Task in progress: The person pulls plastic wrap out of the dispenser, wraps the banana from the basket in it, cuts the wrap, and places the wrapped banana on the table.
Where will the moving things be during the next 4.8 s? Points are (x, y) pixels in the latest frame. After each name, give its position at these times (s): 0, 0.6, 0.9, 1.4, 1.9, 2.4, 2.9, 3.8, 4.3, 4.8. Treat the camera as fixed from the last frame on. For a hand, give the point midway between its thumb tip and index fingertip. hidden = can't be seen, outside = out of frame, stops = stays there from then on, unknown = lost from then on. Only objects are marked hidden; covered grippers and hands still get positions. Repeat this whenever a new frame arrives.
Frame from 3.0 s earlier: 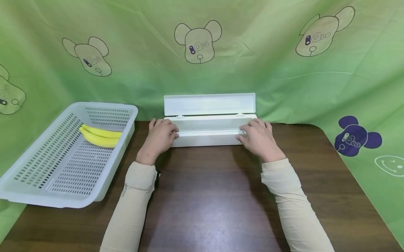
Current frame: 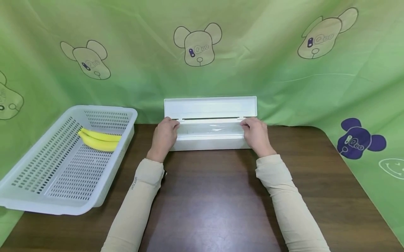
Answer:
clear plastic wrap: (210, 127) (205, 124) (205, 123) (205, 121) (207, 116) (206, 112) (207, 106) (206, 101) (206, 95) (207, 91)
left hand: (190, 125) (185, 121) (184, 117) (182, 112) (182, 103) (180, 94) (179, 86) (174, 74) (171, 64) (166, 54)
right hand: (253, 125) (249, 122) (250, 117) (252, 112) (255, 101) (258, 93) (261, 86) (266, 73) (270, 62) (274, 51)

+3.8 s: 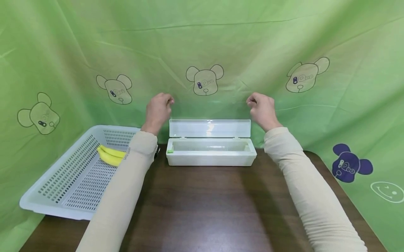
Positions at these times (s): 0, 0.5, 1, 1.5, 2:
clear plastic wrap: (210, 124) (210, 120) (211, 116) stops
left hand: (184, 102) (182, 94) (179, 86) (176, 80) (186, 87)
right hand: (260, 103) (263, 94) (265, 86) (267, 80) (266, 80)

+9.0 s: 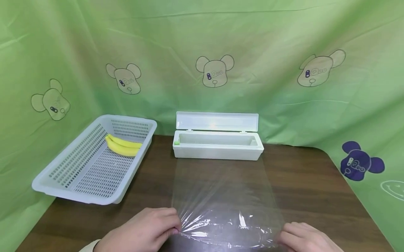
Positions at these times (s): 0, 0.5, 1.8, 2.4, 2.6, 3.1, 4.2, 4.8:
clear plastic wrap: (223, 201) (223, 202) (218, 191) (218, 195) stops
left hand: (189, 233) (190, 234) (196, 209) (195, 202) (189, 193) (170, 160) (120, 125) (126, 138)
right hand: (289, 248) (287, 248) (259, 218) (259, 213) (256, 203) (267, 153) (268, 144) (268, 144)

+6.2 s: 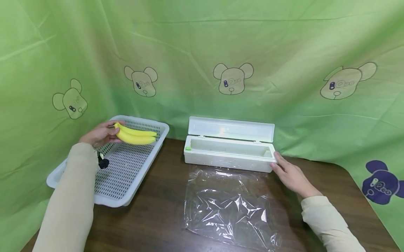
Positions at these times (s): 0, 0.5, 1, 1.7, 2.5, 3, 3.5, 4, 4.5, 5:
bunch of two yellow bananas: (136, 136) (136, 127) (155, 120) (197, 133) (231, 179) (231, 190) (232, 191) (230, 191) (230, 191) (230, 201)
left hand: (134, 127) (132, 118) (151, 108) (189, 119) (223, 167) (225, 182) (222, 175) (212, 216) (200, 227) (197, 238)
right hand: (284, 157) (284, 157) (286, 158) (285, 158) (285, 159) (285, 159) (285, 159) (280, 184) (278, 251) outside

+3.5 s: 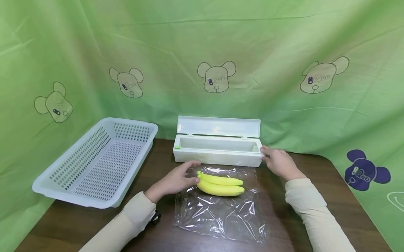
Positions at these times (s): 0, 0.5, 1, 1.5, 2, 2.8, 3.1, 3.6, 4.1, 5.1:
bunch of two yellow bananas: (220, 185) (219, 185) (219, 185) (219, 196) (219, 195) (219, 195) (219, 191) (220, 192) stops
clear plastic wrap: (219, 204) (219, 204) (219, 202) (220, 202) (219, 190) (220, 186) (220, 185) stops
left hand: (211, 171) (202, 211) (190, 223) (187, 233) (190, 213) (200, 173) (202, 176) (200, 178) (204, 167) (219, 176)
right hand: (271, 153) (266, 176) (266, 240) (276, 247) (277, 219) (269, 183) (264, 193) (262, 199) (256, 189) (247, 196)

